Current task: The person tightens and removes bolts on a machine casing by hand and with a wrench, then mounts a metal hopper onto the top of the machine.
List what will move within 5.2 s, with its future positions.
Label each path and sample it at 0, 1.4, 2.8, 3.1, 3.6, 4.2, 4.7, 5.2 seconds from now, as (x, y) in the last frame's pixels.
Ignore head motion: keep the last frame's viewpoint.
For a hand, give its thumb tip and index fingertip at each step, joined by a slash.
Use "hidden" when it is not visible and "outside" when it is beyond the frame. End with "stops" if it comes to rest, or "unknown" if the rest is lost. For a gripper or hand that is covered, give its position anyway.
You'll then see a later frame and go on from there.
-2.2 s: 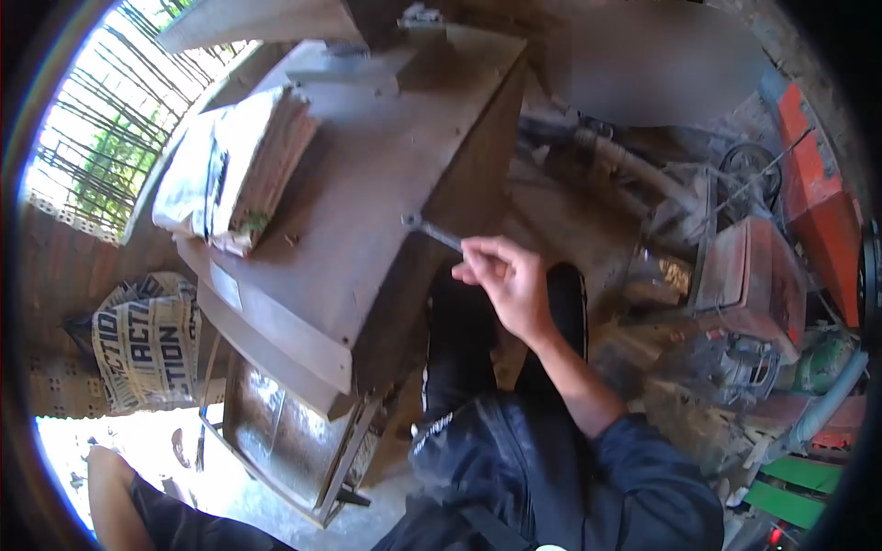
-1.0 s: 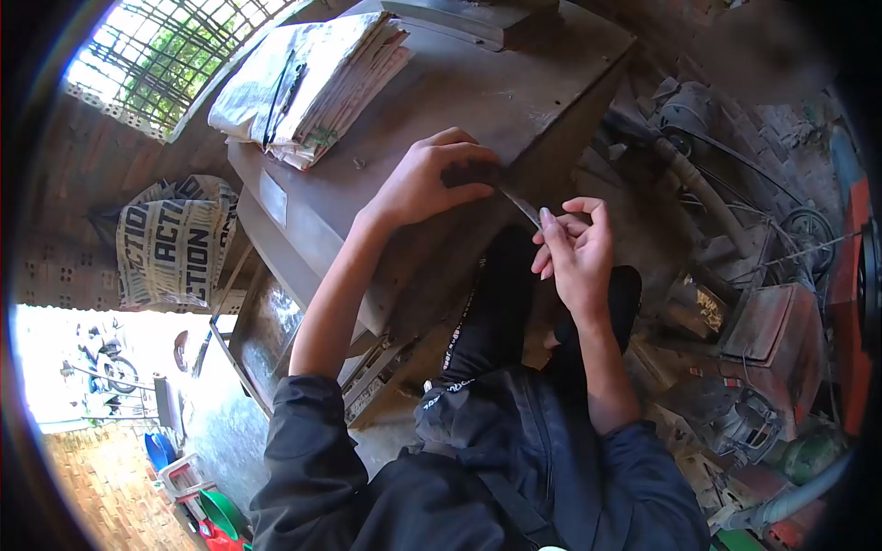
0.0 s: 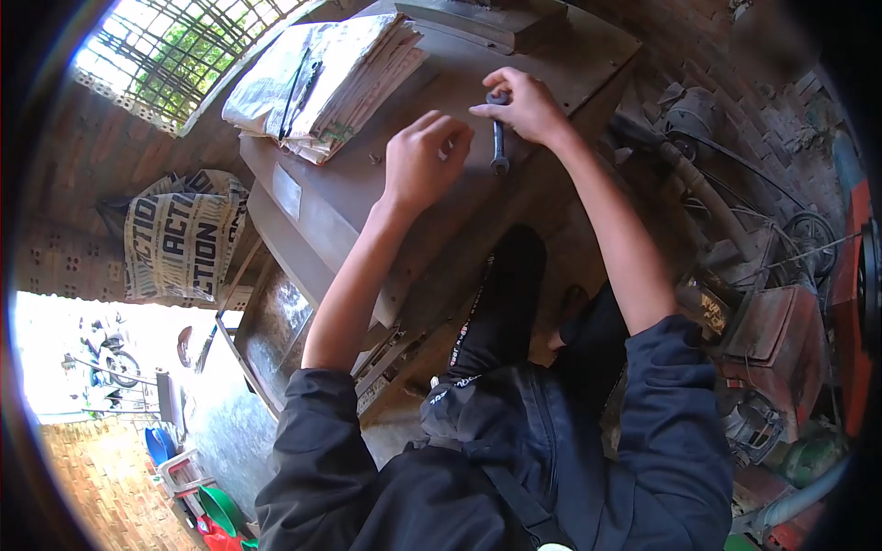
steel open-end wrench: (499, 135) (585, 218) (541, 153) (508, 134) (507, 136) (515, 130) (485, 137) (479, 187)
left hand: (468, 137)/(467, 135) (491, 174)/(498, 163) (478, 149)/(477, 145) (457, 127)/(457, 124) (444, 123)/(446, 119) (483, 162)/(484, 157) (444, 125)/(445, 120) (365, 111)/(364, 110)
right hand: (473, 108)/(488, 82) (577, 232)/(576, 217) (556, 137)/(568, 133) (502, 104)/(508, 96) (500, 104)/(506, 100) (510, 104)/(518, 100) (457, 118)/(453, 103) (450, 214)/(446, 210)

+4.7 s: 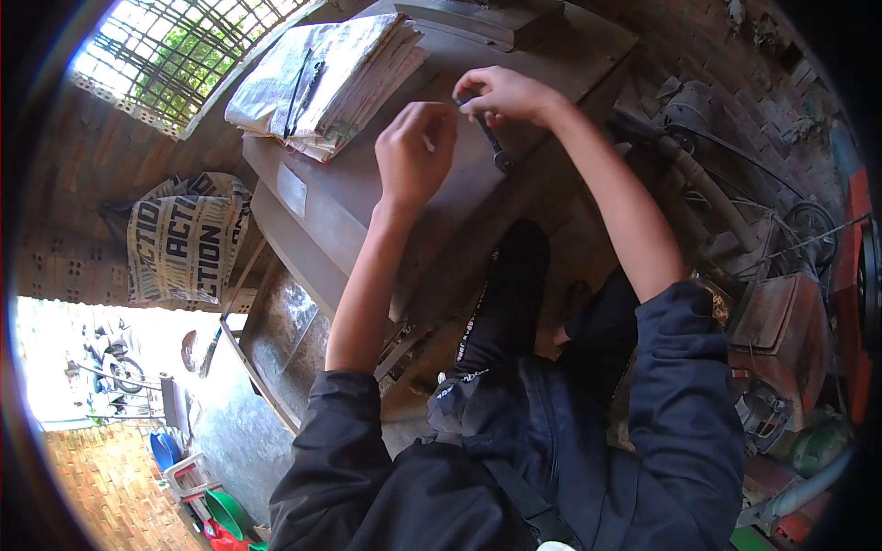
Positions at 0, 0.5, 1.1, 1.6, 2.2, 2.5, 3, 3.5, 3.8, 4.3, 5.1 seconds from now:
steel open-end wrench: (488, 132) (484, 180) (547, 178) (545, 174) (555, 126) (608, 173) (625, 276) stops
small hex bolt: (503, 163) (501, 163) (507, 164) (508, 163) hidden hidden hidden (519, 154) (519, 155) (519, 155) hidden
left hand: (448, 120)/(449, 115) (371, 107)/(370, 107) (464, 137)/(465, 134) (469, 141)/(470, 139) (491, 159)/(491, 148) (507, 170)/(504, 158) (516, 157)/(486, 160) (516, 167)/(504, 158) (509, 167)/(488, 157) (514, 170)/(503, 158) (511, 167)/(501, 159)
right hand: (461, 114)/(455, 100) (456, 207)/(452, 202) (570, 201)/(560, 190) (575, 200)/(559, 183) (571, 114)/(575, 109) (620, 191)/(622, 187) (636, 269)/(639, 269) stops

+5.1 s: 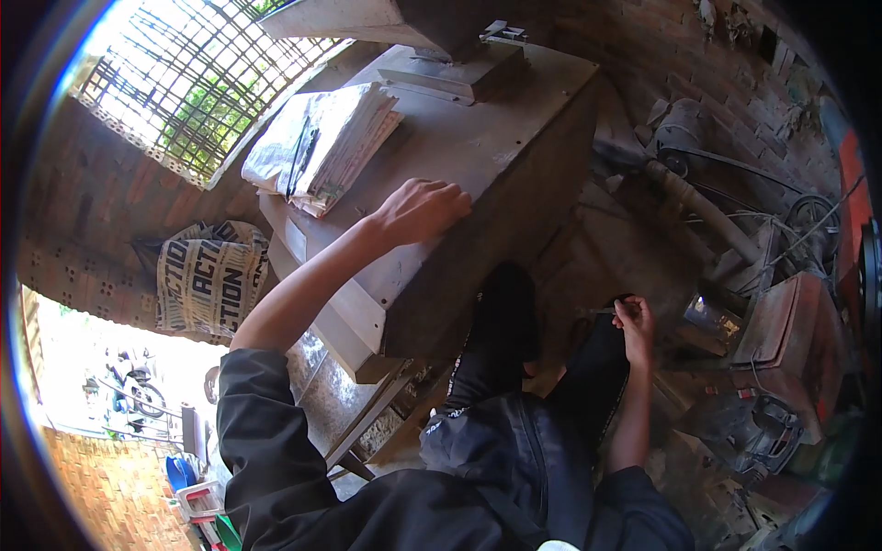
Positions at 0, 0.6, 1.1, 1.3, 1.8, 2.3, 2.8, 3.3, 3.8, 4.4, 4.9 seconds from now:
left hand: (465, 213)/(455, 207) (462, 212)/(452, 204) (466, 201)/(441, 209) (463, 209)/(453, 198) (468, 210)/(454, 207) (462, 215)/(457, 205) (463, 208)/(436, 208) (466, 205)/(447, 211) (469, 210)/(453, 205) (473, 208)/(454, 207) (471, 208)/(447, 206)

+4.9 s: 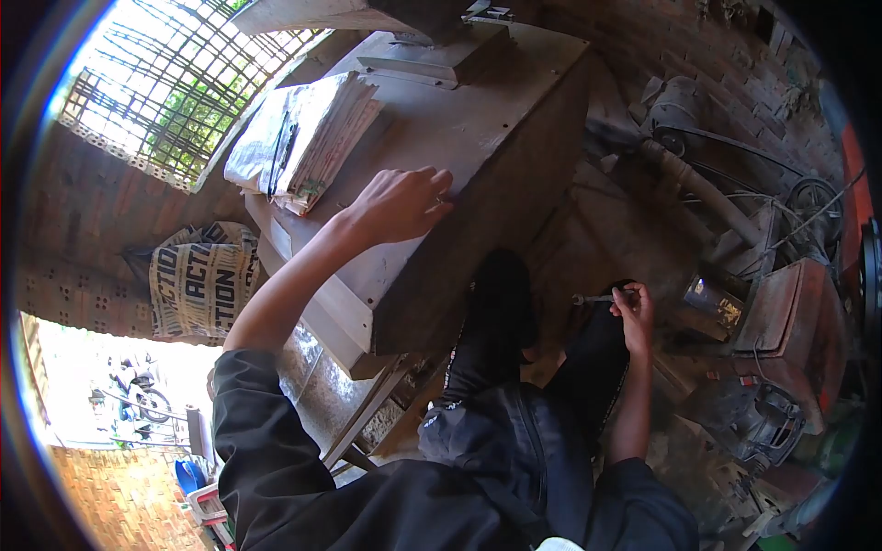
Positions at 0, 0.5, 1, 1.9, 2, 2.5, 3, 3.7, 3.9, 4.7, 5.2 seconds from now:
small hex bolt: (449, 196) hidden hidden (443, 192) (445, 193) (440, 192) (444, 195) (442, 192) (437, 194) (417, 178) (407, 170)
left hand: (455, 199)/(430, 198) (451, 196)/(423, 201) (451, 197)/(427, 201) (435, 212)/(447, 196) (437, 214)/(447, 198) (439, 227)/(444, 216) (440, 207)/(440, 204) (437, 208)/(438, 198) (429, 211)/(433, 198) (409, 187)/(414, 176) (393, 167)/(400, 165)

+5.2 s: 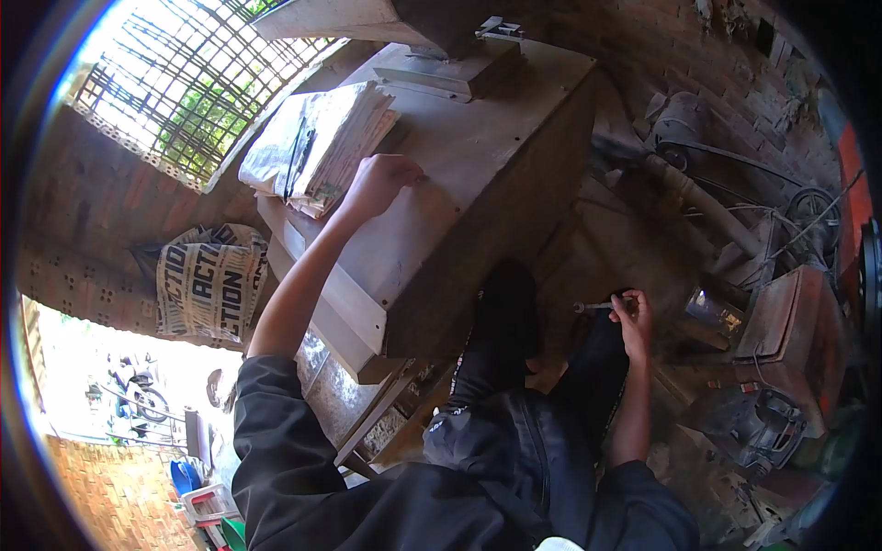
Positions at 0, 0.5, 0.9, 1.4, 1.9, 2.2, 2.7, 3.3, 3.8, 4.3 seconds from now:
steel open-end wrench: (604, 306) (603, 306) (603, 306) (602, 305) (604, 307) (604, 306) (602, 306) (597, 285) (587, 248) (592, 265)
small hex bolt: (423, 178) (425, 184) (423, 183) (423, 185) (422, 185) (425, 185) hidden hidden (366, 190) (366, 190)
left hand: (410, 175)/(416, 174) (416, 171)/(417, 170) (412, 172)/(417, 175) (413, 173)/(420, 175) (411, 175)/(419, 176) (417, 181)/(422, 180) (373, 186)/(356, 189) (429, 214)/(397, 190) (540, 241)/(505, 226) (553, 247)/(534, 238)
right hand: (615, 297)/(622, 295) (615, 297)/(622, 295) (614, 297)/(622, 296) (615, 299)/(622, 297) (616, 298)/(623, 296) (615, 298)/(622, 296) (614, 299)/(622, 296) (624, 293)/(624, 293) (560, 249)/(555, 230) (562, 254)/(567, 235)

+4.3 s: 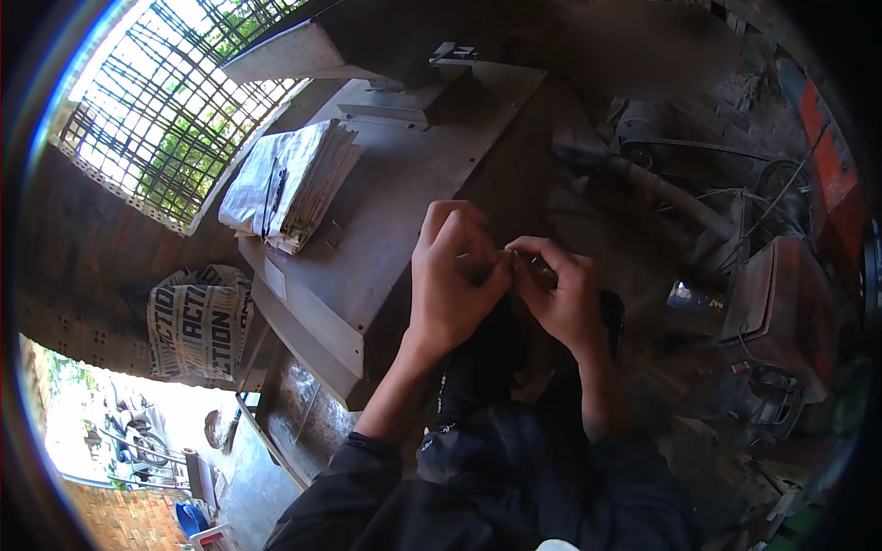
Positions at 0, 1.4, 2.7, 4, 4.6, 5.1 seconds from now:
steel open-end wrench: (543, 269) (577, 238) (549, 125) (531, 94) (515, 90) hidden
small hex bolt: (474, 160) (474, 160) hidden (513, 107) (518, 108) hidden
left hand: (502, 257)/(481, 250) (539, 246)/(534, 240) (510, 103)/(512, 98) (507, 106)/(508, 101) (495, 92)/(497, 90) (443, 68)/(442, 63)
right hand: (513, 262)/(515, 244) (609, 219)/(591, 237) (555, 118)/(556, 140) (540, 81)/(556, 97) (499, 76)/(519, 78) (459, 99)/(460, 92)

